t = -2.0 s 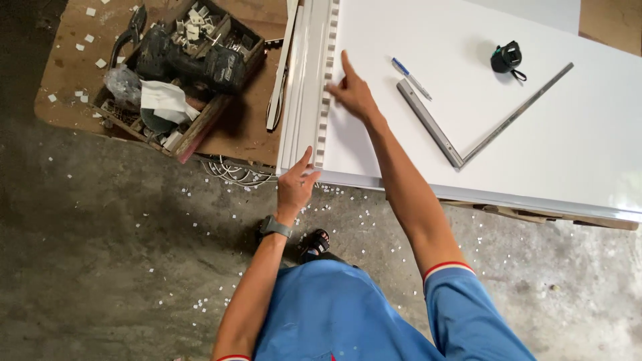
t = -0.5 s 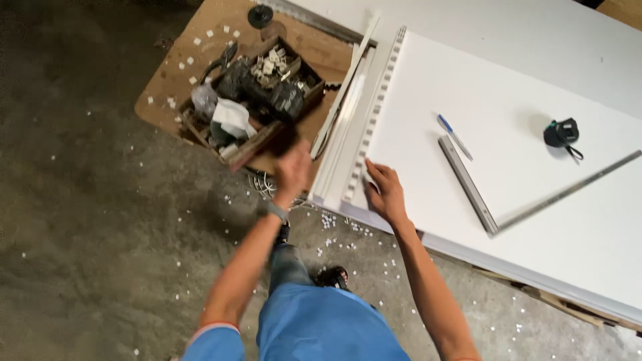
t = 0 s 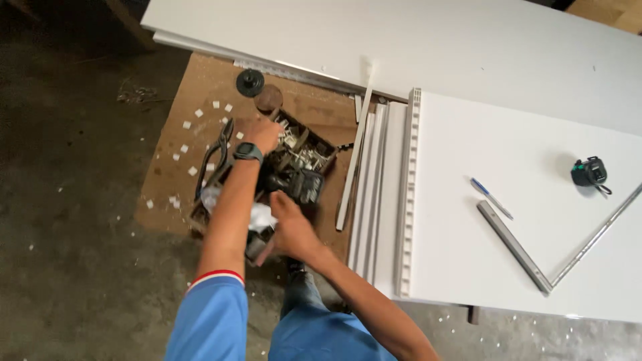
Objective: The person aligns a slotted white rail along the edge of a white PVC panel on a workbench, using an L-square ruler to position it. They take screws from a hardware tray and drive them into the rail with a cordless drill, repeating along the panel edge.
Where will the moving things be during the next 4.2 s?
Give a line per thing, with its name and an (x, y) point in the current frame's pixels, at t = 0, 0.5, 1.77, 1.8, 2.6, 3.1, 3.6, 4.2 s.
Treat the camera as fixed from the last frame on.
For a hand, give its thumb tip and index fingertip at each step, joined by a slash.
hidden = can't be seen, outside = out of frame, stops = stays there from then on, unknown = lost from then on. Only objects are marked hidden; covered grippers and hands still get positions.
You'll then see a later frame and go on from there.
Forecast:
slotted white rail: (410, 193) (410, 193) (415, 180) (413, 181) (416, 181) (419, 186) (419, 183) (409, 177)
small metal latch: hidden hidden (413, 245) (411, 246) (399, 242) (403, 251) stops
left hand: (274, 137)/(282, 130) (279, 125)/(276, 136) (418, 241)/(399, 236) (416, 242)/(400, 237) (415, 239)/(403, 236) (417, 241)/(404, 241) (416, 239)/(400, 232) (235, 233)/(227, 224)
right hand: (280, 226)/(277, 194) (263, 226)/(259, 188) (433, 271)/(435, 259) (432, 273)/(434, 260) (423, 270)/(409, 265) (427, 279)/(419, 265) (448, 283)/(443, 267) (298, 221)/(284, 188)

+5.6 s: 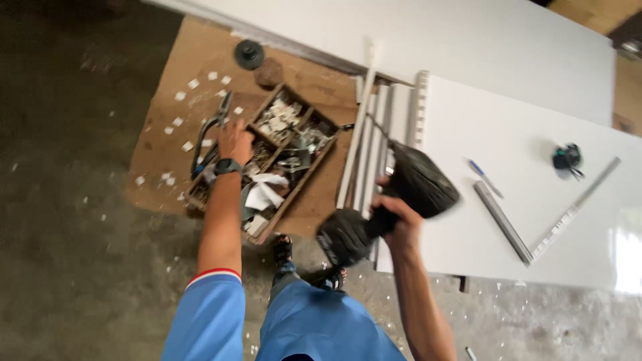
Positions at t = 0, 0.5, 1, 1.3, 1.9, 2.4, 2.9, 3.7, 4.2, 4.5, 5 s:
black cordless drill: (393, 206) (435, 237) (500, 301) (487, 312) (412, 270) (397, 266) (389, 268) stops
left hand: (245, 144)/(247, 140) (250, 135)/(249, 133) (248, 106)/(253, 106) (234, 133)/(234, 132) (243, 137)/(252, 130) (247, 150)/(255, 139) (248, 137)/(250, 132) (250, 120)/(247, 118) (252, 146)/(248, 140) (249, 128)/(255, 126) (246, 133)/(253, 129)
right hand: (390, 203)/(381, 184) (423, 228)/(412, 202) (488, 298)/(495, 233) (466, 308)/(481, 250) (398, 266)/(395, 241) (386, 264)/(398, 219) (376, 268)/(391, 220) (368, 267)/(386, 219) (364, 271)/(387, 220) (363, 271)/(382, 227) (367, 269)/(377, 232)

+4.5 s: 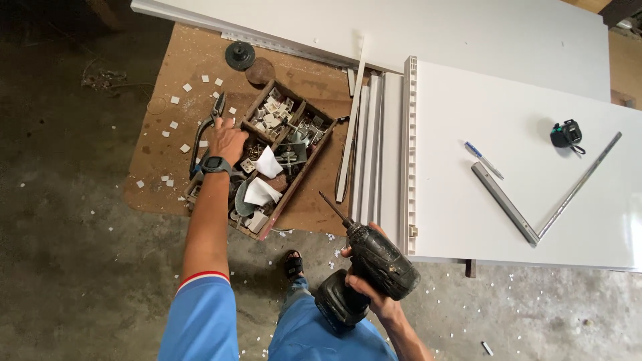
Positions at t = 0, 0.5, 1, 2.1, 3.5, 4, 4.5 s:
black cordless drill: (368, 276) (371, 273) (364, 272) (417, 301) (533, 329) (507, 306) (497, 302)
small screw: hidden hidden hidden (358, 208) (457, 256) (432, 248) (424, 254)
left hand: (236, 140)/(243, 138) (233, 145)/(241, 141) (233, 148)/(243, 148) (306, 159)/(310, 154) (410, 229)/(386, 220) (413, 230)/(390, 215) (408, 226)/(395, 222)
right hand: (350, 277)/(368, 231) (355, 274)/(364, 237) (347, 274)/(369, 225) (401, 308)/(422, 244) (520, 330)/(514, 289) (485, 301)/(478, 279) (473, 300)/(468, 275)

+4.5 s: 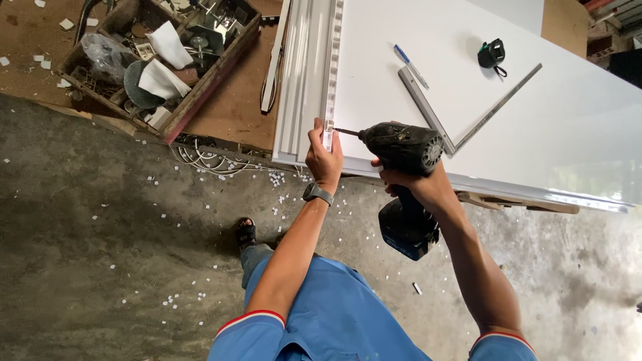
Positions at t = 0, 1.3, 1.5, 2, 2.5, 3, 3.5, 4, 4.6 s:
black cordless drill: (406, 175) (400, 173) (400, 167) (394, 151) (389, 146) (389, 145) (402, 141) (410, 142) (409, 137)
slotted white rail: (333, 64) (333, 65) (332, 65) (332, 63) (332, 62) (332, 64) (340, 68) (345, 70) (346, 71)
left hand: (336, 132)/(322, 127) (333, 114)/(321, 119) (333, 115)/(322, 119) (331, 114)/(322, 119) (332, 113)/(322, 118) (332, 112)/(322, 118) (348, 146)/(322, 126) (342, 135)/(331, 135) (343, 137)/(331, 138)
right hand: (383, 174)/(381, 151) (375, 172)/(373, 158) (376, 162)/(371, 144) (365, 147)/(368, 139) (362, 142)/(367, 134) (364, 143)/(367, 134) (379, 144)/(376, 134) (389, 147)/(389, 139) (391, 142)/(392, 136)

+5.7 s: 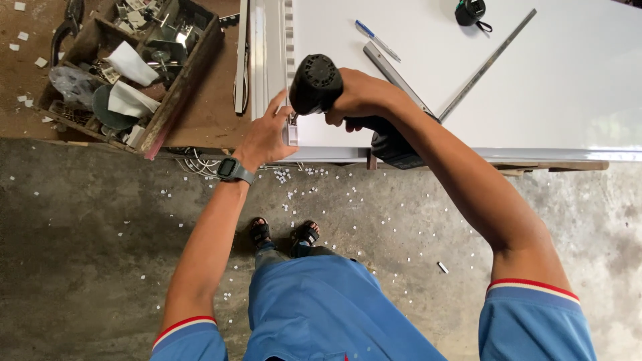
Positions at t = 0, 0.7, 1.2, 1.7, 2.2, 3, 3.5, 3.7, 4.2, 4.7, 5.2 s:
black cordless drill: (351, 112) (349, 117) (345, 114) (338, 119) stops
left hand: (297, 153)/(293, 112) (294, 152)/(299, 102) (286, 149)/(286, 114) (285, 146)/(284, 119) (283, 145)/(285, 119) (285, 144)/(288, 118) (281, 145)/(284, 121) (282, 144)/(285, 122) (283, 145)/(287, 120) (281, 145)/(284, 121) (284, 142)/(287, 117)
right hand: (334, 124)/(333, 114) (333, 127)/(334, 120) (327, 125)/(327, 117) (321, 128)/(320, 116) (323, 129)/(320, 116) (321, 128)/(311, 112) (322, 131)/(307, 111) (321, 131)/(303, 109) (323, 130)/(312, 111) stops

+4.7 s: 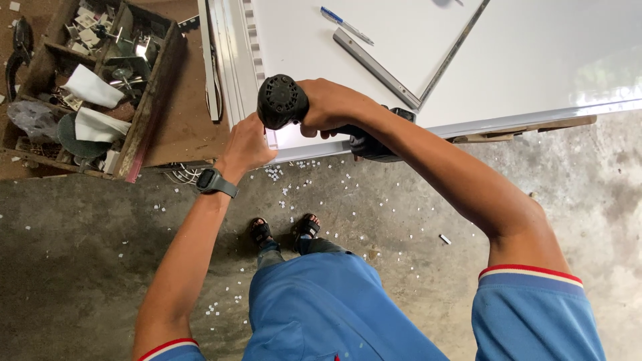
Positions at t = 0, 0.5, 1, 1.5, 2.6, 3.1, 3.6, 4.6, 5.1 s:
black cordless drill: (323, 118) (325, 118) (327, 117) (326, 113) (431, 196) (434, 201) (417, 181) (352, 104) (344, 100)
slotted white rail: (256, 56) (257, 56) (256, 54) (256, 46) (240, 44) (242, 41) (244, 47) (279, 65) (279, 65)
left hand: (272, 149)/(271, 124) (274, 146)/(274, 120) (270, 146)/(273, 116) (271, 151)/(270, 115) (263, 126)/(254, 131) (265, 122)/(255, 130) (265, 124)/(254, 126) (54, 115)/(59, 107) (100, 121)/(97, 117)
right hand: (312, 133)/(299, 114) (313, 132)/(298, 115) (315, 133)/(300, 117) (313, 129)/(305, 120) (417, 211)/(413, 148) (420, 213)/(417, 154) (401, 193)/(408, 135) (342, 108)/(335, 51) (335, 113)/(335, 48)

